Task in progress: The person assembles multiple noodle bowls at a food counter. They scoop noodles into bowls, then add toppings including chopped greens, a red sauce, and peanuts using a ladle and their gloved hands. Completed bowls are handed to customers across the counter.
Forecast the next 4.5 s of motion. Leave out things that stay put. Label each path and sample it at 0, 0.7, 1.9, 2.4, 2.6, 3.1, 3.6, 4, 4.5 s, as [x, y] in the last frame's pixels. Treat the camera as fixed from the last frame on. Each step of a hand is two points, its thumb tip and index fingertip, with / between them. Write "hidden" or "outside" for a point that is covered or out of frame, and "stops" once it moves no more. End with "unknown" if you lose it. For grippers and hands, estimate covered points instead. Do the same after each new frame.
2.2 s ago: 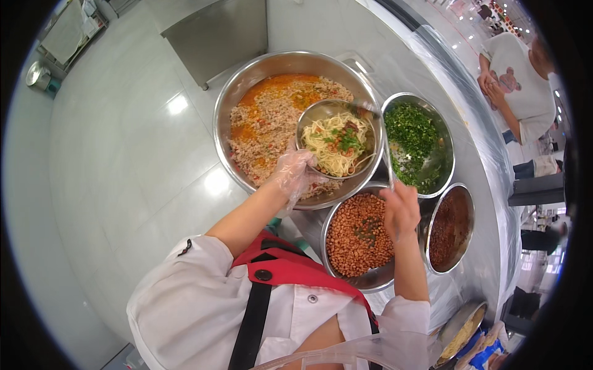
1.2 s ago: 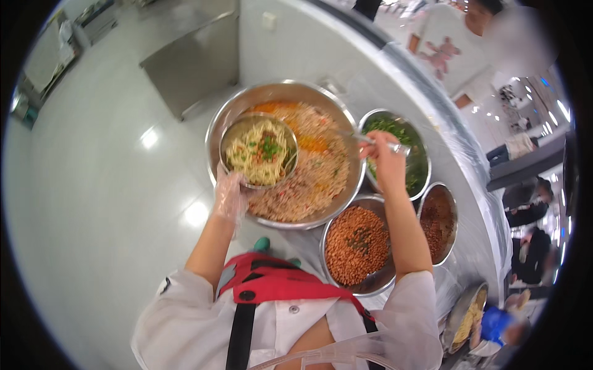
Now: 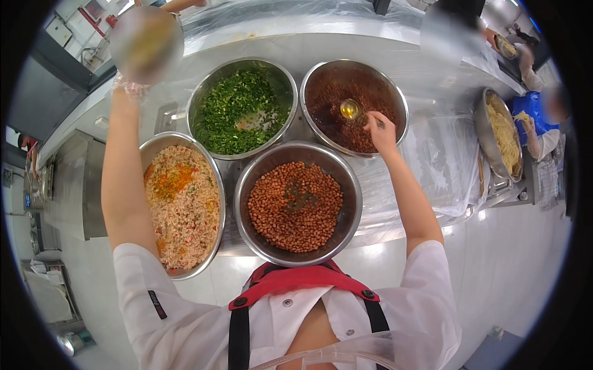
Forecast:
long-handled metal ladle: [363, 114] [334, 121] [348, 102] [366, 109] [365, 110] [364, 121] [362, 118] [364, 115] [329, 173]
steel bowl of noodles: hidden hidden hidden hidden hidden [253, 27] [258, 43] [234, 107] [194, 194]
left hand: [141, 58]/[153, 49] [157, 80]/[173, 73] [215, 73]/[224, 73] [235, 65]/[244, 66] [231, 60]/[240, 63] [217, 33]/[224, 38] [242, 58]/[246, 53] [215, 144]/[219, 129] [190, 229]/[192, 220]
right hand: [369, 116]/[366, 114] [344, 128]/[345, 128] [349, 124]/[350, 121] [374, 132]/[372, 128] [370, 127]/[368, 121] [373, 124]/[367, 124] [371, 121]/[367, 121] [382, 115]/[375, 116] [356, 164]/[347, 167]

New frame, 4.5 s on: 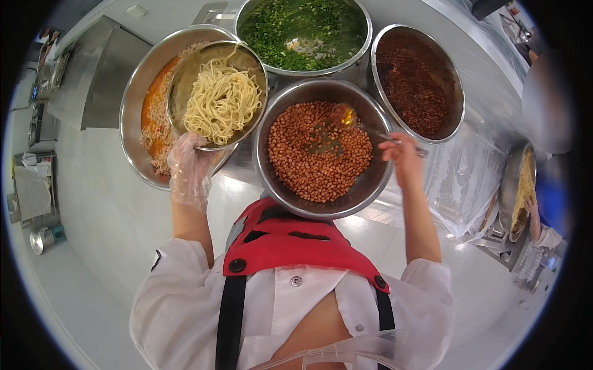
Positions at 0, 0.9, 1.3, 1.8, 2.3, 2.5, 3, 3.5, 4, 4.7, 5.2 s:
long-handled metal ladle: [372, 131] [333, 113] [281, 101] [297, 35] [293, 40] [301, 35] [216, 63] [208, 98] [167, 91] [337, 33] [319, 17]
steel bowl of noodles: [218, 95] [221, 111] [236, 93] [214, 91] [197, 90] [203, 80] [200, 90] [135, 154] [160, 120] [186, 17] outside
left hand: [198, 136]/[204, 126] [203, 147]/[193, 123] [215, 123]/[212, 101] [200, 126]/[193, 104] [186, 120]/[178, 108] [191, 109]/[185, 95] [191, 118]/[183, 105] [138, 180]/[132, 169] [158, 148]/[148, 139] [174, 48]/[186, 30] outside
right hand: [404, 137]/[393, 135] [380, 138]/[364, 128] [303, 172]/[283, 159] [320, 46]/[311, 45] [295, 31]/[294, 33] [318, 23]/[313, 26] [254, 111]/[232, 105] [216, 95]/[214, 98] [191, 92]/[189, 92] [353, 49]/[346, 43] [319, 40]/[318, 36]

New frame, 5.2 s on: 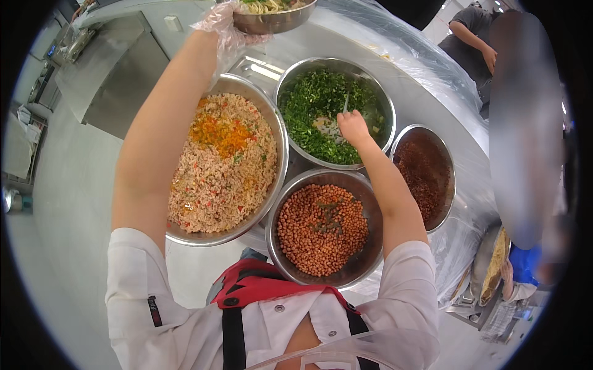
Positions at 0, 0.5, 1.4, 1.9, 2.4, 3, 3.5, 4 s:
long-handled metal ladle: [347, 102] [353, 110] [351, 125] [358, 128] [363, 128] [418, 187] [418, 189] [396, 219]
steel bowl of noodles: [492, 60] [492, 60] [492, 60] [311, 36] [261, 90] [347, 168] [359, 204] [354, 186]
left hand: [242, 10]/[245, 10] [255, 5]/[251, 8] [308, 33]/[306, 41] [296, 49]/[299, 44] [239, 114]/[247, 98] [310, 188]/[319, 170] [329, 221]/[329, 192] [330, 212]/[320, 184]
right hand: [342, 124]/[341, 119] [348, 133]/[348, 130] [365, 126]/[357, 126] [368, 129]/[361, 129] [376, 124]/[371, 124] [424, 188]/[419, 186] [433, 195]/[428, 191] [397, 258]/[396, 253]

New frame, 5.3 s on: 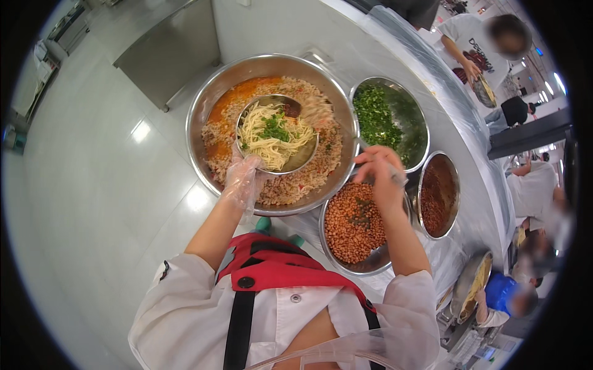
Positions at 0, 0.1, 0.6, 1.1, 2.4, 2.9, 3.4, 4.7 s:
long-handled metal ladle: [350, 136] [344, 144] [453, 171] [437, 202] [441, 209] [394, 147] [417, 142] [372, 226]
steel bowl of noodles: [277, 134] [296, 131] [374, 87] [384, 17] hidden hidden hidden hidden
steel bowl of noodles: [483, 91] [483, 91] [483, 91] hidden [402, 67] [326, 101] [326, 126] [304, 152]
left hand: [262, 160]/[247, 136] [277, 157]/[263, 133] [353, 101]/[355, 90] [373, 15]/[360, 11] [429, 100]/[427, 92] [352, 131]/[346, 108] [339, 144]/[330, 122] [311, 181]/[304, 154]
right hand: [373, 159]/[364, 153] [355, 181]/[348, 168] [459, 188]/[455, 181] [435, 208]/[435, 205] [452, 220]/[448, 217] [399, 146]/[394, 146] [431, 150]/[424, 146] [384, 235]/[378, 232]

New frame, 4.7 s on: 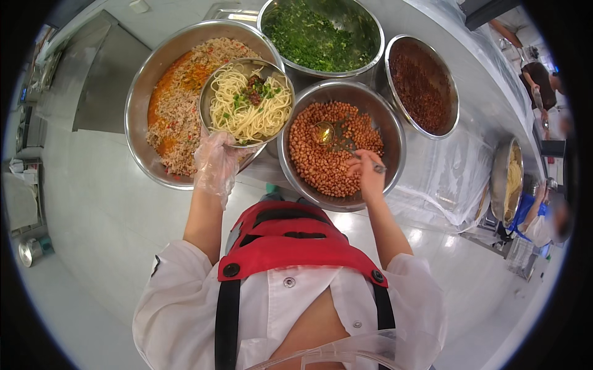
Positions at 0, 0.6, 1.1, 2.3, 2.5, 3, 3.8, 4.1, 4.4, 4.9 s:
long-handled metal ladle: [347, 149] [333, 159] [355, 123] [214, 60] [220, 76] [429, 75] [429, 103] [430, 104] [428, 99] [422, 81]
steel bowl of noodles: [247, 103] [240, 105] [227, 112] [156, 108] [171, 90] outside outside outside outside hidden
left hand: [231, 137]/[221, 112] [229, 137]/[216, 116] [236, 141]/[219, 117] [178, 130]/[169, 121] [193, 116]/[184, 104] [242, 8]/[250, 3] outside outside outside outside
right hand: [365, 154]/[357, 153] [340, 171]/[336, 169] [391, 161]/[375, 154] [249, 67]/[243, 66] [254, 119]/[235, 105] [438, 82]/[432, 80] [446, 111]/[439, 110] [447, 112]/[441, 110] [448, 110]/[441, 107] [443, 92]/[435, 89]

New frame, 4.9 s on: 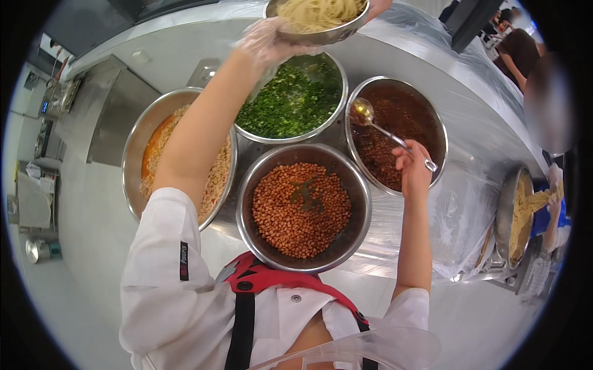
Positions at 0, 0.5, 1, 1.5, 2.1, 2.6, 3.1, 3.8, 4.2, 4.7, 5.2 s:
long-handled metal ladle: [387, 134] [291, 109] [291, 92] [248, 151] [293, 210] [314, 207] [226, 141] [207, 143] [158, 168] [362, 106] [385, 146]
steel bowl of noodles: [317, 17] [181, 118] [192, 134] [211, 155] [188, 177] [200, 179] [191, 180] [128, 200] [141, 171] [172, 90] [186, 10]
left hand: [292, 27]/[301, 18] [178, 145]/[187, 131] [194, 160]/[192, 134] [210, 175]/[211, 148] [189, 194]/[195, 175] [201, 200]/[194, 168] [196, 202]/[192, 175] [146, 217]/[139, 202] [156, 188]/[153, 170] [172, 111]/[186, 96] [167, 21]/[178, 23]
right hand: [412, 145]/[403, 142] [296, 104]/[295, 108] [316, 95]/[308, 94] [271, 220]/[253, 206] [293, 224]/[293, 218] [335, 232]/[326, 225] [250, 194]/[243, 185] [209, 134]/[208, 137] [175, 181]/[167, 174] [383, 129]/[374, 124] [387, 153]/[386, 150]

